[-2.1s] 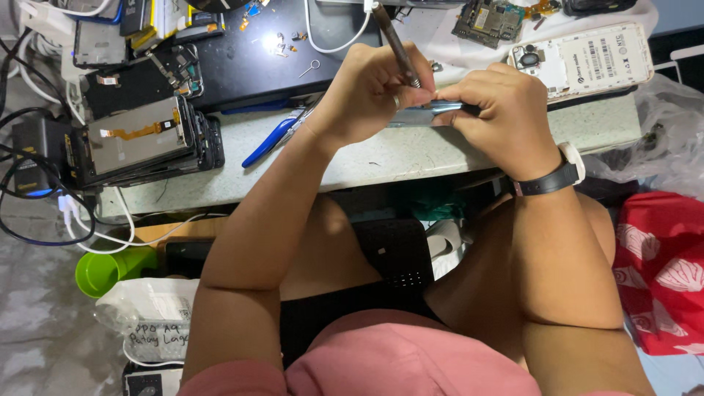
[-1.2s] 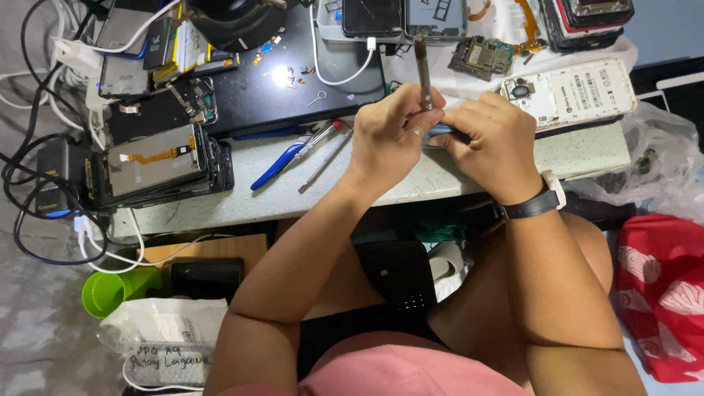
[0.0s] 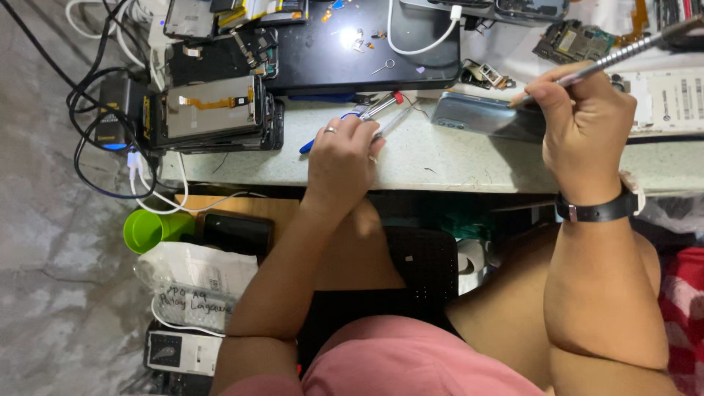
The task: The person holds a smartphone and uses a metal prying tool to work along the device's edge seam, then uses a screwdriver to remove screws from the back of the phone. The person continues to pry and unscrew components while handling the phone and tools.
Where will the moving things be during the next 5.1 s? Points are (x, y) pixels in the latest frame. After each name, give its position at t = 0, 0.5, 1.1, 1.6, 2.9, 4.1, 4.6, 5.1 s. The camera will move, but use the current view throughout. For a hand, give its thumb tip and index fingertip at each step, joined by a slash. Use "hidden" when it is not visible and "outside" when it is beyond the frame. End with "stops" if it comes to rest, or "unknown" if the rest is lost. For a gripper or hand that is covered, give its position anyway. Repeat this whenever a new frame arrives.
blue smartphone: (500, 117) (506, 113) (512, 108) (508, 99) (513, 112) (508, 110) (508, 114) (514, 110)
silver ribbed pen-shaped tool: (605, 63) (600, 60) (611, 58) (619, 59) (609, 48) (617, 53) (624, 64) (617, 65)
flat metal prying tool: (381, 133) (393, 115) (486, 12) (444, 62) (466, 62) (483, 52) (486, 54) (508, 40)
left hand: (380, 143)/(374, 130) (380, 134)/(370, 131) (463, 72)/(477, 51) (486, 72)/(478, 52) (500, 81)/(491, 63) (508, 75)/(497, 60) (510, 78)/(503, 59) (522, 74)/(515, 60)

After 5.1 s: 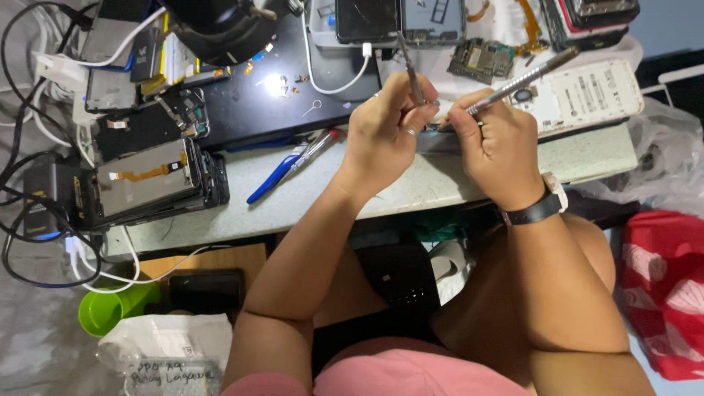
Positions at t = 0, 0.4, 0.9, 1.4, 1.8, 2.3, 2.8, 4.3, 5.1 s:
flat metal prying tool: (414, 79) (417, 87) (426, 97) (419, 99) (428, 93) (417, 91) (416, 92) (419, 98) (425, 69)
left hand: (434, 106)/(424, 95) (439, 109)/(426, 101) (452, 118)/(435, 108) (446, 118)/(434, 108) (442, 112)/(431, 108) (439, 113)/(424, 103) (437, 111)/(426, 103) (440, 110)/(431, 104) (444, 98)/(432, 90)
right hand: (454, 110)/(459, 114) (461, 103)/(461, 111) (466, 103)/(466, 111) (465, 109)/(466, 110) (454, 110)/(453, 111) (457, 107)/(458, 109) (455, 104)/(456, 110) (469, 101)/(467, 102) (471, 101)/(462, 105)

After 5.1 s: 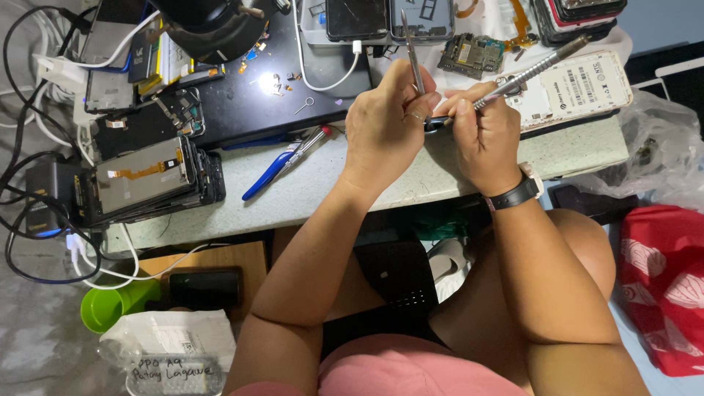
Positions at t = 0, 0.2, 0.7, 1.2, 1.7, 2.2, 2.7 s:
blue smartphone: (433, 125) (434, 127) (436, 124) (444, 127) (361, 137) (358, 131) (446, 119)
silver ribbed pen-shaped tool: (513, 82) (514, 82) (514, 73) (513, 79) (519, 71) stops
flat metal prying tool: (415, 66) (416, 65) (426, 75) (437, 85) (442, 65) (440, 64) (431, 82)
left hand: (434, 95)/(422, 86) (436, 95)/(419, 88) (444, 103)/(434, 99) (453, 100)/(441, 100) (455, 96)/(448, 87) (453, 90)/(444, 83) (450, 93)/(438, 93)
right hand: (461, 97)/(453, 101) (463, 94)/(452, 107) (462, 92)/(460, 96) (460, 99)/(461, 98) (464, 94)/(465, 100) (473, 90)/(466, 96) (470, 86)/(473, 87)

